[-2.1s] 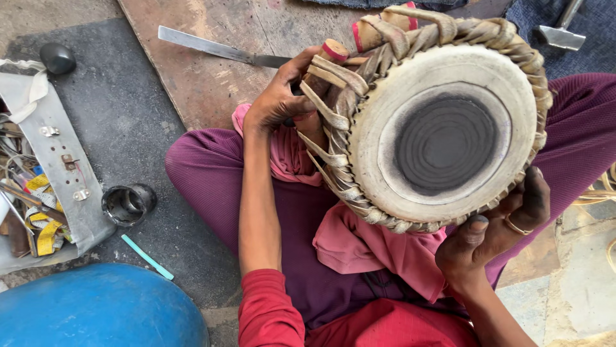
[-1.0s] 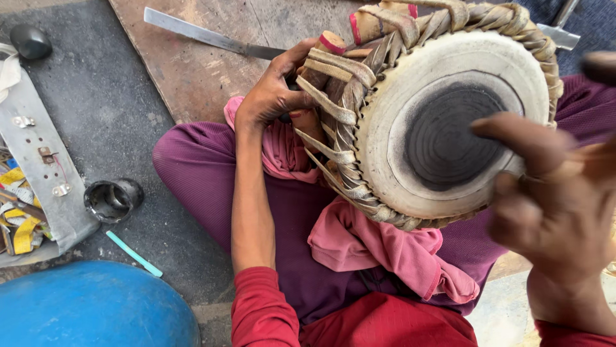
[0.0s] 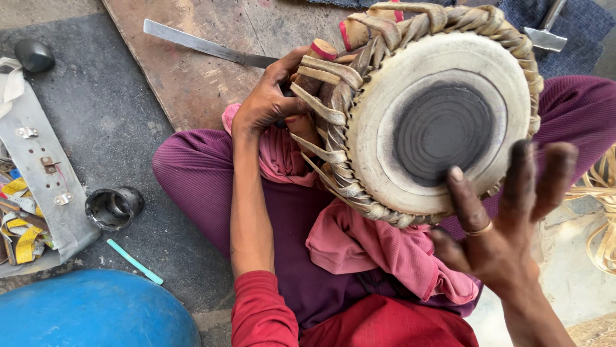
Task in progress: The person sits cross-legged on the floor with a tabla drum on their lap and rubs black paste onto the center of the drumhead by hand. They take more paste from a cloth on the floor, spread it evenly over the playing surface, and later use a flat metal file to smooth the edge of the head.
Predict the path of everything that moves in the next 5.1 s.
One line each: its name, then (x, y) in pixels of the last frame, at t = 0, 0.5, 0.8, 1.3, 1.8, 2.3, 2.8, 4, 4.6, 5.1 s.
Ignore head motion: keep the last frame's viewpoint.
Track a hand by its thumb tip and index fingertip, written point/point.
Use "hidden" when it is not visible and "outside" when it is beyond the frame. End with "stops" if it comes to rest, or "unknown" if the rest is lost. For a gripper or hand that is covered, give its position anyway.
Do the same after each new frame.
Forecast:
tabla with ringed black center and gray-brown lacing: (422, 116) (420, 114) (416, 109) (399, 104) (404, 98) (395, 92) (376, 47) outside outside hidden
smooth black polishing stone: hidden hidden hidden hidden (260, 142) (256, 165) (250, 166) stops
left hand: (312, 111)/(315, 51) (314, 110)/(317, 49) (311, 106)/(313, 49) (307, 102)/(305, 50) (262, 99)/(246, 60) (250, 126)/(261, 127) (226, 132)/(245, 139) (223, 121)/(242, 126) (237, 123)/(249, 132) (235, 124)/(248, 133)
right hand: (431, 235)/(456, 180) (464, 283)/(577, 182) (463, 259)/(530, 179) (521, 163)/(610, 115) (451, 156)/(498, 62) (416, 158)/(489, 74) (376, 108)/(457, 51) outside outside unknown

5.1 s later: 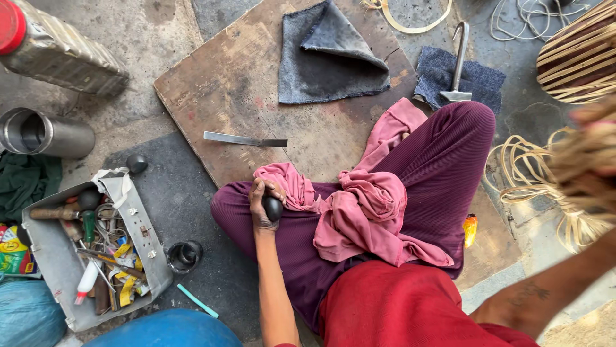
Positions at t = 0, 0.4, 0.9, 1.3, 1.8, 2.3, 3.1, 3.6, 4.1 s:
smooth black polishing stone: (272, 207) (272, 207) (272, 205) (272, 204) (273, 204) (273, 204) (277, 184) (286, 185) (285, 186)
left hand: (260, 183)/(269, 188) (256, 184)/(268, 187) (256, 184)/(266, 185) (255, 182)/(267, 182) (256, 182)/(267, 180) (255, 183)/(267, 179) (283, 174)/(283, 177) (292, 174)/(291, 177) (292, 175)/(290, 178)

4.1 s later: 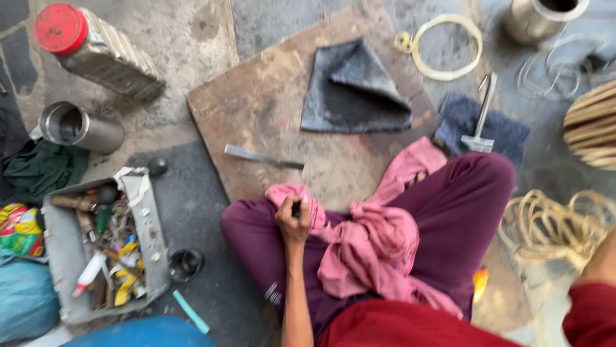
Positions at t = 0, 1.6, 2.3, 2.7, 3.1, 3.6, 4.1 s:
tabla with mesh-ringed head and cream lacing: hidden (488, 161) (361, 132) (381, 152) (380, 152) (380, 173) (374, 175)
smooth black polishing stone: (295, 208) (334, 216) hidden hidden hidden (347, 240) (344, 239)
left hand: (304, 199)/(301, 202) (340, 202)/(338, 204) (360, 212)/(314, 186) (368, 213)/(319, 190) (369, 213)/(338, 199) (371, 233)/(339, 213) (370, 234)/(338, 212)

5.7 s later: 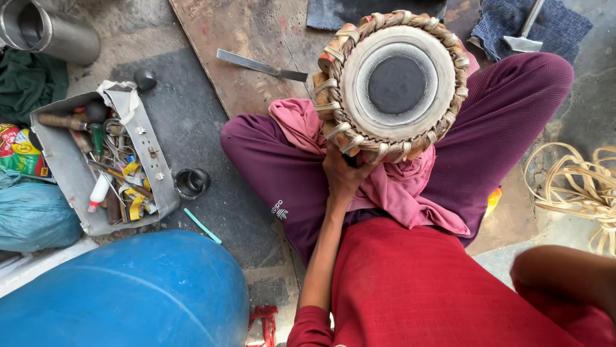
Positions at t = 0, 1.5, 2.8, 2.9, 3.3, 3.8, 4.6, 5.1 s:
smooth black polishing stone: (350, 160) hidden (348, 170) (343, 172) (347, 180) (347, 179) (346, 179) (334, 185)
left hand: (380, 155)/(344, 130) (376, 164)/(349, 144) (367, 169)/(343, 155) (362, 171)/(345, 159) (357, 169)/(348, 169) (356, 167)/(348, 167) (356, 167)/(347, 166) (368, 183)/(321, 143)
right hand: (502, 190)/(516, 112) (469, 70)/(456, 36) (468, 68)/(457, 33) (467, 68)/(456, 33) (467, 69)/(457, 32) (468, 70)/(459, 32) (467, 75)/(470, 34) (434, 149)/(473, 63)

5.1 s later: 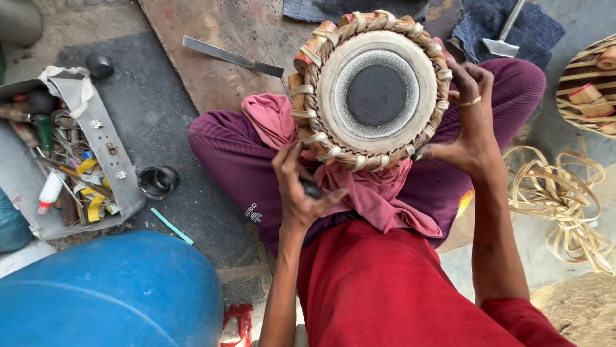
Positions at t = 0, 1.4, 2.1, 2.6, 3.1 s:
smooth black polishing stone: (311, 190) hidden (306, 172) (305, 178) (302, 181)
gray denim cloth stained with black paste: (351, 8) (351, 8) (351, 8) outside outside
left hand: (346, 188)/(297, 145) (347, 169)/(295, 137) (311, 162)/(303, 157) (307, 168)/(302, 163) (306, 169)/(301, 163)
right hand: (412, 156)/(454, 69) (408, 157)/(446, 74) (443, 34)/(456, 9) outside unknown

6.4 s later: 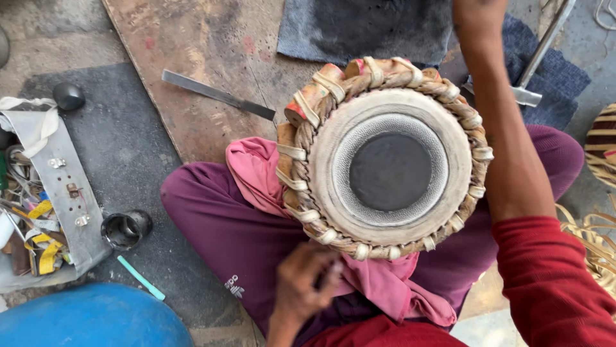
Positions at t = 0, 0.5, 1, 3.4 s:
smooth black polishing stone: (322, 277) (337, 270) (339, 270) hidden
left hand: (334, 262)/(328, 250) (344, 264)/(343, 241) (346, 264)/(342, 248) (370, 292)/(367, 285)

